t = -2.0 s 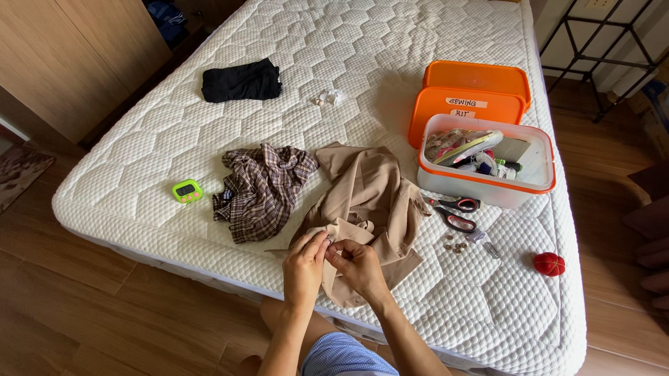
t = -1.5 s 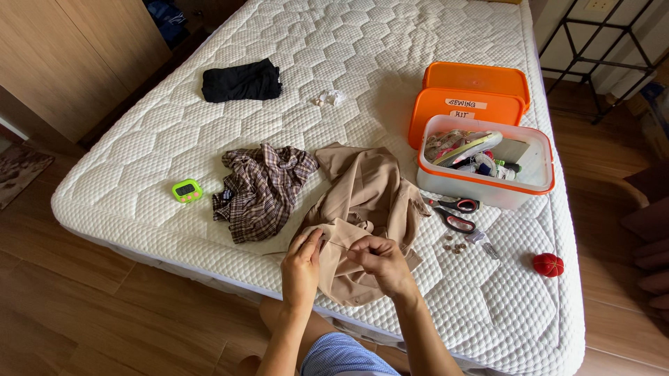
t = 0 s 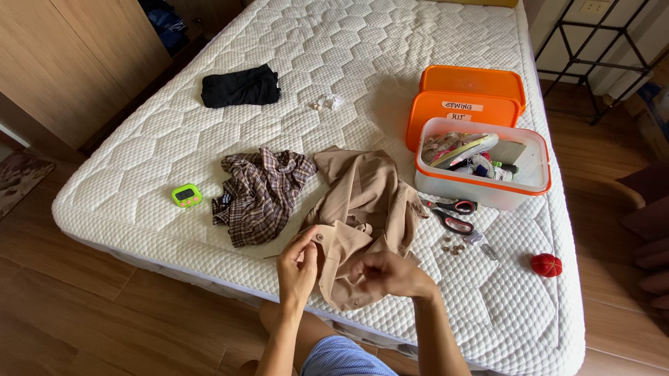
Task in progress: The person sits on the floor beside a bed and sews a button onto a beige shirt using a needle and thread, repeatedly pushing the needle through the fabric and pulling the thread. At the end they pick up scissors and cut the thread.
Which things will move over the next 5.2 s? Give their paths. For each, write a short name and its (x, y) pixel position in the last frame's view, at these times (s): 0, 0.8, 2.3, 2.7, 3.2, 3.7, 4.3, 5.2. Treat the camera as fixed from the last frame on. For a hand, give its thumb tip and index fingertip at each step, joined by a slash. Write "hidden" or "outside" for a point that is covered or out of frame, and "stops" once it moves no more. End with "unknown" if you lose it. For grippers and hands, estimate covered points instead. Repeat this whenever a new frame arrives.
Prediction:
sewing needle with thread: hidden hidden hidden (318, 248) (323, 246) (323, 245) (324, 244) (349, 235)
left hand: (312, 244)/(316, 226) (322, 240)/(326, 226) (314, 246)/(315, 234) (309, 248)/(314, 234) (313, 252)/(319, 236) (315, 254)/(323, 238) (315, 251)/(320, 236) (316, 252)/(314, 235)
right hand: (365, 289)/(357, 280) (349, 351)/(344, 354) (321, 254)/(320, 249) (321, 255)/(319, 249) (324, 251)/(320, 247) (331, 249)/(334, 245) (328, 249)/(327, 246) (352, 233)/(348, 233)

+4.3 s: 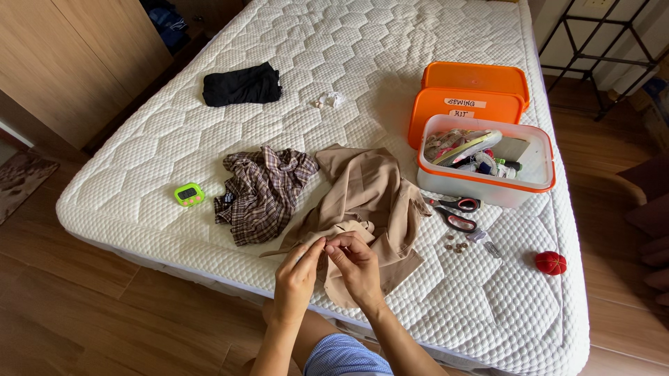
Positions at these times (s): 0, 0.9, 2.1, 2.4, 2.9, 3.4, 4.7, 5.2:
sewing needle with thread: (326, 243) (351, 234) (330, 244) (325, 246) (322, 249) (349, 242) (429, 225) (454, 214)
left hand: (317, 250)/(321, 236) (318, 252)/(315, 234) (319, 246)/(317, 233) (319, 248)/(318, 233) (318, 253)/(313, 234) (333, 255)/(329, 233) (345, 247)/(340, 226) (342, 240)/(336, 220)
right hand: (330, 249)/(329, 245) (354, 232)/(350, 233) (360, 236)/(366, 223) (325, 255)/(326, 239) (327, 252)/(327, 247) (356, 241)/(350, 244) (450, 217)/(442, 218) (475, 212)/(466, 213)

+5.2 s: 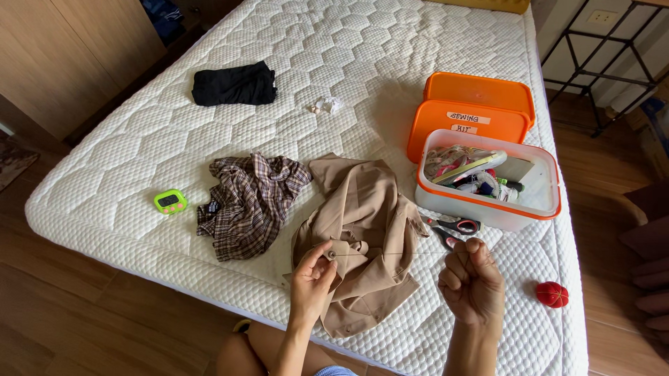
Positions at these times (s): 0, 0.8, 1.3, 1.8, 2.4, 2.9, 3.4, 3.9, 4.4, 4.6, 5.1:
sewing needle with thread: (460, 249) (463, 243) (360, 258) (339, 267) (336, 271) (340, 270) (337, 262) (344, 259) (340, 268) (342, 271) hidden
left hand: (336, 264)/(331, 243) (320, 263)/(316, 247) (327, 265)/(326, 246) (330, 270)/(330, 248) (331, 272)/(331, 251) (335, 274)/(337, 254) (332, 271)/(332, 248) (325, 273)/(338, 250) (335, 281)/(337, 274) (337, 276)/(337, 270) (335, 259)/(330, 256)
right hand: (483, 248)/(474, 249) (477, 238)/(473, 250) (372, 263)/(366, 254) (346, 277)/(345, 268) (343, 280)/(341, 271) (344, 277)/(344, 267) (345, 269)/(344, 260) (347, 264)/(351, 254) (345, 283)/(345, 267) (344, 273)/(347, 259) (328, 305)/(330, 303)

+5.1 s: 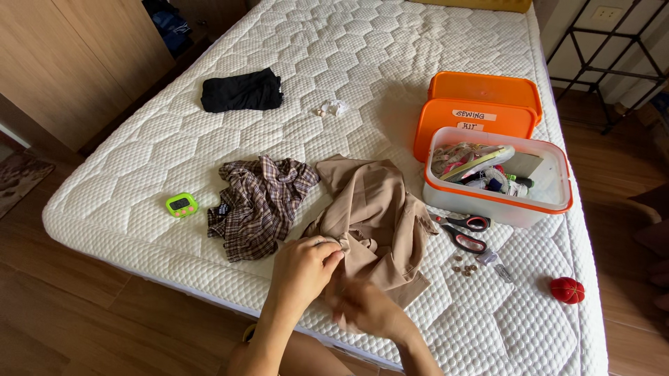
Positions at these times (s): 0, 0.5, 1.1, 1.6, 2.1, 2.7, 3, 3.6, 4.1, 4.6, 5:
beige shirt: (366, 229) (367, 229) (367, 229) (367, 227) (369, 220) (362, 222) (362, 222) (365, 229) (362, 228) (365, 209) (368, 209)
sewing needle with thread: hidden hidden (346, 261) (352, 250) (357, 239) (400, 221) (415, 217) (485, 207) (408, 210) (342, 212) (343, 214)
left hand: (342, 252)/(337, 249) (342, 250)/(339, 254) (340, 254)/(342, 260) (341, 244)/(343, 255) (341, 240)/(341, 241) (332, 232)/(331, 229) (330, 224)/(329, 223) (307, 214)/(306, 216) (317, 214)/(319, 213) (329, 214)/(329, 212) (331, 214)/(331, 213)
right hand: (336, 299)/(338, 297) (340, 274)/(344, 262) (342, 263)/(347, 257) (344, 261)/(346, 254) (360, 242)/(361, 240) (406, 219)/(403, 220) (419, 214)/(417, 214) (498, 199)/(502, 199) (415, 205)/(413, 202) (346, 221)/(347, 215) (349, 222)/(349, 216)

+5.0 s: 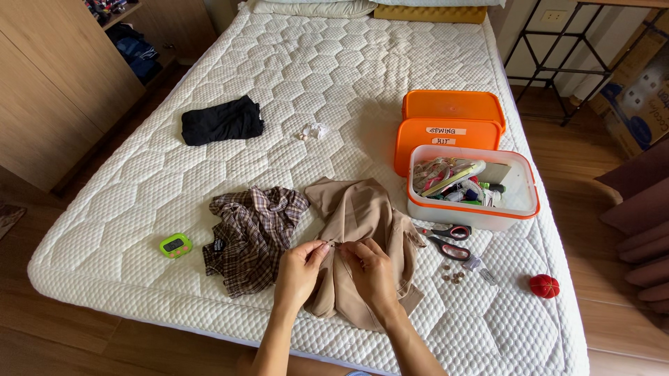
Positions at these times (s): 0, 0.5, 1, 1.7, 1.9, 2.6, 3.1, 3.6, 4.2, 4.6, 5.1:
beige shirt: (360, 236) (361, 236) (361, 236) (359, 236) (359, 236) (358, 250) (358, 251) (350, 244) (355, 238) (354, 244) (359, 249)
sewing needle with thread: (338, 244) (341, 244) (342, 245) (337, 248) (335, 249) (400, 224) (441, 222) (340, 247) (334, 248) (359, 247) (414, 230)
left hand: (326, 246)/(325, 243) (329, 246)/(331, 243) (333, 247)/(336, 244) (334, 249)/(339, 245) (333, 253)/(335, 249) (326, 244)/(325, 240) (312, 243)/(313, 242) (316, 242)/(315, 239) (316, 248)/(315, 245) (314, 249)/(314, 247) (314, 256)/(310, 252)
right hand: (344, 252)/(343, 246) (346, 249)/(346, 244) (347, 251)/(348, 246) (341, 254)/(339, 246) (338, 254)/(339, 250) (409, 220)/(404, 221) (455, 212)/(454, 214) (345, 246)/(353, 232) (344, 251)/(342, 248) (368, 245)/(357, 250) (430, 231)/(415, 231)

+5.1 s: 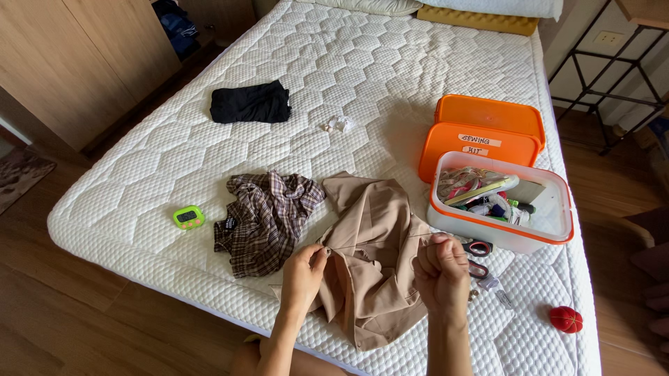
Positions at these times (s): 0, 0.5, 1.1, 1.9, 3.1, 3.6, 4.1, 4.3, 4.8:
sewing needle with thread: (434, 239) (452, 238) (494, 225) hidden hidden hidden hidden hidden hidden
black and red scissors: (474, 256) (474, 256) (474, 256) (463, 246) (468, 303) (406, 324) (395, 312) (388, 303) (377, 289)
left hand: (325, 250)/(322, 246) (321, 247)/(319, 244) (341, 260)/(343, 254) (371, 258)/(371, 259) (344, 244)/(347, 243) (337, 242)/(339, 241) (339, 244)/(342, 240) (341, 245)/(344, 239) (343, 245)/(348, 242)
right hand: (451, 243)/(435, 241) (472, 242)/(459, 242) (509, 228)/(496, 224) (458, 254)/(453, 243) (454, 294)/(440, 275) (425, 322)/(388, 336) (413, 309)/(376, 322) (405, 302)/(366, 313) (390, 287)/(352, 298)

